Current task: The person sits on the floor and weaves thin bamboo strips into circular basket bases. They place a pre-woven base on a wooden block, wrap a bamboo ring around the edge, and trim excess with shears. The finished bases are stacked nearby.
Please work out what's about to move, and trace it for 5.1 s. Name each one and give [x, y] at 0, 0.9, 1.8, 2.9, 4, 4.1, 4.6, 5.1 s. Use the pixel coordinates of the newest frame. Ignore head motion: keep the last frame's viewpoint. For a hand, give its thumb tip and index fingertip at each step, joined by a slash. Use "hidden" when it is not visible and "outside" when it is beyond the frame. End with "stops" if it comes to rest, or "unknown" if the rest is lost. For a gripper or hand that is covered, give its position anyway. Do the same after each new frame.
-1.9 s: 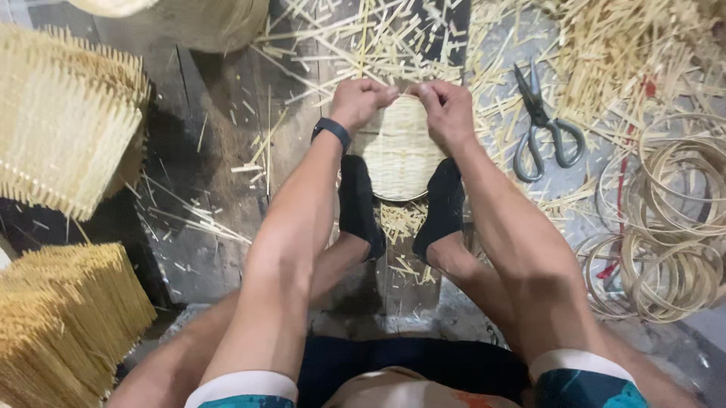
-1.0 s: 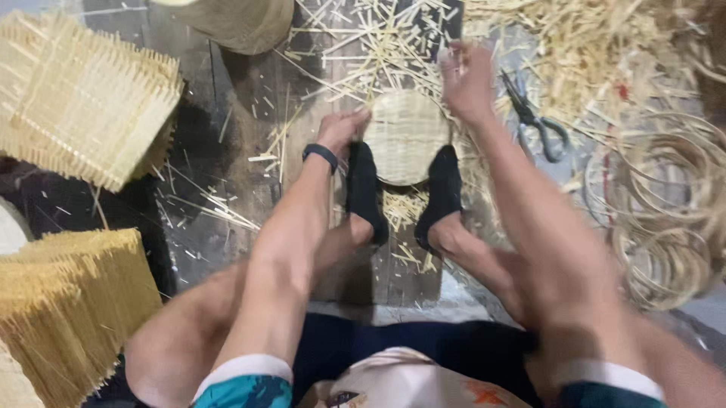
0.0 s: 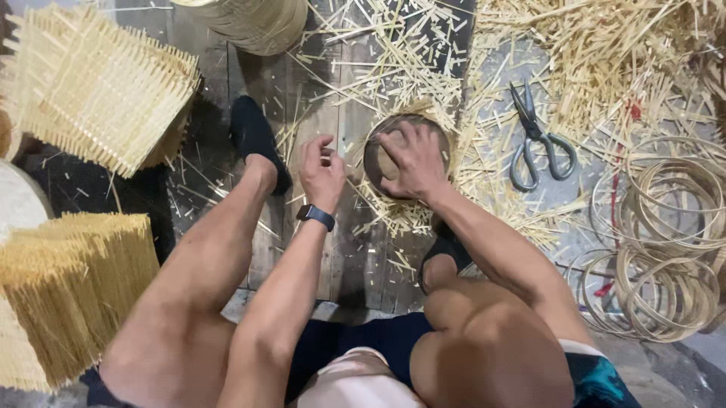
large metal shears: [533, 131] [526, 150] [481, 158] [471, 152] [477, 152] [473, 153] [469, 151] [467, 149]
round wooden block: [406, 156] [425, 151] [430, 158] [418, 157] [414, 153] [413, 156] [411, 156] [417, 156]
round woven bamboo base: [406, 156] [419, 155] [424, 162] [413, 161] [409, 158] [408, 161] [406, 161] [412, 161]
left hand: [332, 156]/[329, 138] [425, 184]/[420, 129] [437, 188]/[428, 131] [430, 191]/[423, 136] [413, 195]/[427, 139] [408, 197]/[432, 146] [420, 195]/[418, 140] [428, 190]/[413, 134]
right hand: [386, 184]/[380, 135] [516, 188]/[528, 180] [492, 173]/[512, 167] [483, 168]/[506, 161] [494, 165]/[511, 164] [483, 168]/[507, 164] [481, 169]/[506, 156] [475, 166]/[503, 160]

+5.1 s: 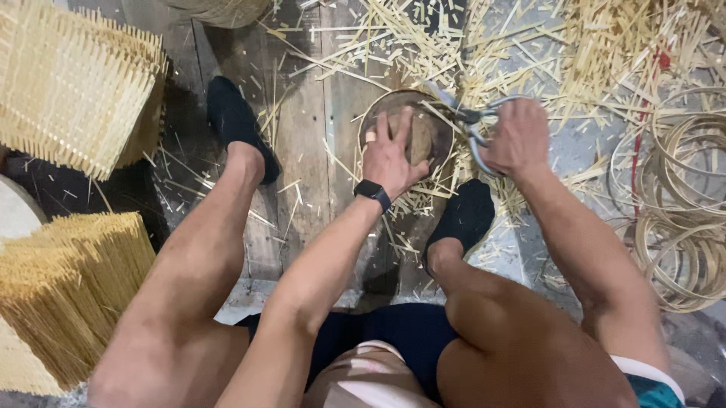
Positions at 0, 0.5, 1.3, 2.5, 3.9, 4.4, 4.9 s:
large metal shears: [467, 116] [461, 114] [547, 83] stops
round wooden block: [405, 136] [406, 140] [420, 136] [420, 136] [429, 131] [539, 125] [530, 144]
round woven bamboo base: [405, 136] [406, 140] [418, 145] [417, 129] [421, 111] [380, 111] [403, 50]
left hand: [424, 167]/[404, 106] [403, 181]/[424, 121] [425, 105]/[425, 100] [378, 149]/[375, 154] [403, 120]/[408, 102] [361, 93]/[344, 79] [386, 108]/[400, 85]
right hand: [477, 133]/[509, 125] [477, 134]/[503, 117] [452, 135]/[454, 138] [456, 152]/[458, 154] [433, 128]/[446, 123] [523, 126]/[571, 111] [512, 142]/[568, 113]

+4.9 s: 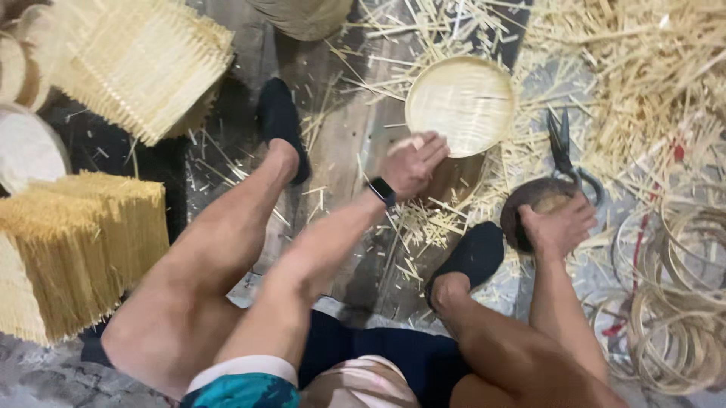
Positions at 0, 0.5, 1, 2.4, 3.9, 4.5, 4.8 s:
round woven bamboo base: [459, 105] outside outside hidden outside stops
square woven bamboo mat: [142, 66] [142, 66] [142, 66] [437, 171] [460, 184] stops
thin bamboo ring: hidden hidden hidden hidden hidden [529, 343] [484, 346]
left hand: [424, 150]/[442, 133] outside outside [411, 220]/[429, 207] [480, 163]/[480, 140] [499, 222]/[523, 226] [476, 198]/[495, 255]
right hand: [524, 208]/[578, 195] [522, 204]/[576, 189] [538, 194]/[583, 182] [485, 181]/[483, 178] [718, 256]/[715, 258] [533, 282]/[561, 276] [460, 265]/[478, 263]

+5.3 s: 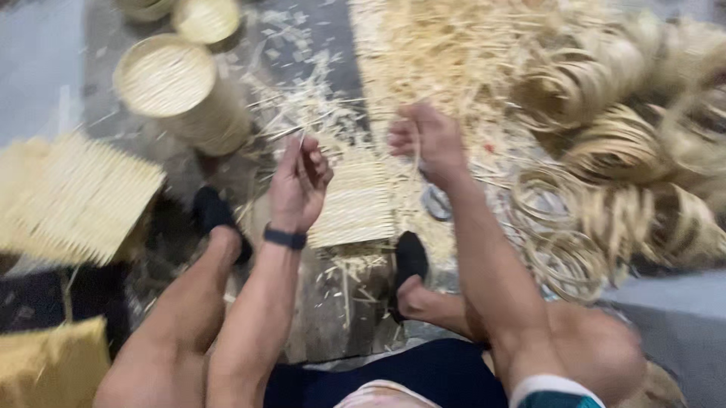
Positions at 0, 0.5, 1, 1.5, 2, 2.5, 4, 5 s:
square woven bamboo mat: [349, 202] [349, 202] [349, 202] [349, 202] [349, 202] [349, 202] [342, 184] [344, 193]
thin bamboo ring: [363, 176] [355, 190] [345, 187] [347, 196] [345, 188] [345, 191] [342, 185] [344, 193]
left hand: [296, 141]/[318, 150] [308, 146]/[309, 169] [283, 148]/[295, 158] [312, 199]/[309, 196] [312, 198]/[306, 192] [312, 200]/[305, 197] [330, 156]/[329, 160] [327, 164]/[312, 161]
right hand: [409, 120]/[395, 112] [392, 138]/[403, 161] [385, 151]/[386, 160] [378, 183]/[380, 177] [374, 175]/[376, 172] [373, 174]/[376, 171] [340, 157]/[338, 151] [329, 152]/[334, 163]

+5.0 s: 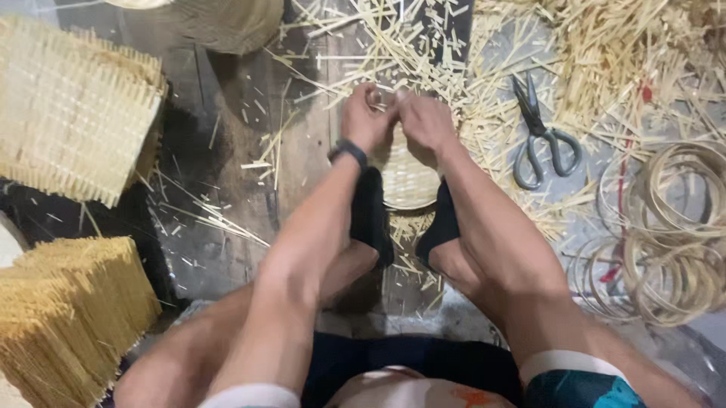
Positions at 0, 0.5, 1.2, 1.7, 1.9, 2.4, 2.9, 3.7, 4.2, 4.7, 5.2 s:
large metal shears: [537, 127] [537, 127] [537, 127] [537, 127] [537, 127] [520, 131] [502, 166] [464, 149] [470, 151] [471, 151] [465, 153]
square woven bamboo mat: [406, 161] [400, 156] [438, 121] [406, 159] [399, 156] [408, 165] [404, 160] [403, 162] [397, 161] [403, 163] [403, 170]
thin bamboo ring: [406, 156] [398, 153] [438, 129] [425, 146] [421, 153] [410, 167] [409, 166] [406, 163] [400, 163] [406, 164] [406, 171]
left hand: [393, 106]/[373, 94] [363, 133]/[363, 143] [413, 155]/[414, 142] [342, 186]/[345, 175] [325, 176]/[326, 162] [436, 184]/[394, 145] [418, 195]/[405, 136] [407, 202]/[418, 147] [404, 199]/[411, 144] [422, 187]/[393, 133] [414, 201]/[412, 141]
right hand: [400, 96]/[404, 108] [367, 112]/[384, 113] [587, 163]/[597, 154] [390, 188]/[393, 134] [388, 183]/[392, 138] [509, 159]/[537, 140] [491, 188]/[517, 180] [476, 162]/[497, 156] [483, 161]/[497, 156] [482, 165]/[500, 157] [475, 169]/[497, 159]

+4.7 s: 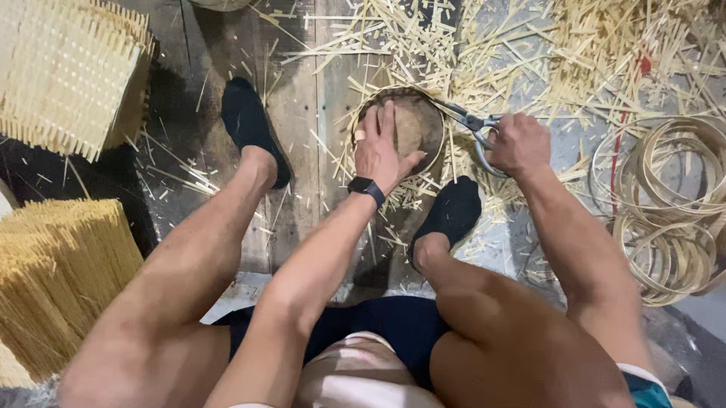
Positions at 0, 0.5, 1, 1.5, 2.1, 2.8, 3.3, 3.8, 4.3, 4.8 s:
large metal shears: [473, 124] [466, 126] [462, 121] [453, 120] [460, 122] [457, 120] [457, 122] [547, 101] stops
square woven bamboo mat: [400, 135] [400, 142] [399, 140] [397, 140] [390, 134] [398, 134] [397, 138] [402, 142] stops
thin bamboo ring: [400, 135] [400, 142] [399, 140] [397, 140] [390, 134] [398, 134] [397, 138] [402, 142] stops
left hand: [416, 159]/[388, 101] [408, 173]/[407, 110] [415, 170]/[394, 108] [405, 176]/[415, 114] [415, 170]/[395, 106] [417, 174]/[414, 112] [396, 176]/[425, 127] [409, 107]/[406, 93] [425, 103]/[418, 99] [371, 125]/[364, 124]
right hand: [483, 139]/[503, 130] [476, 143]/[500, 132] [476, 140]/[498, 128] [466, 139]/[492, 127] [478, 137]/[496, 128] [471, 138]/[495, 131] [475, 135]/[496, 128] [496, 143]/[516, 126] [446, 143]/[451, 144] [447, 154]/[450, 155]

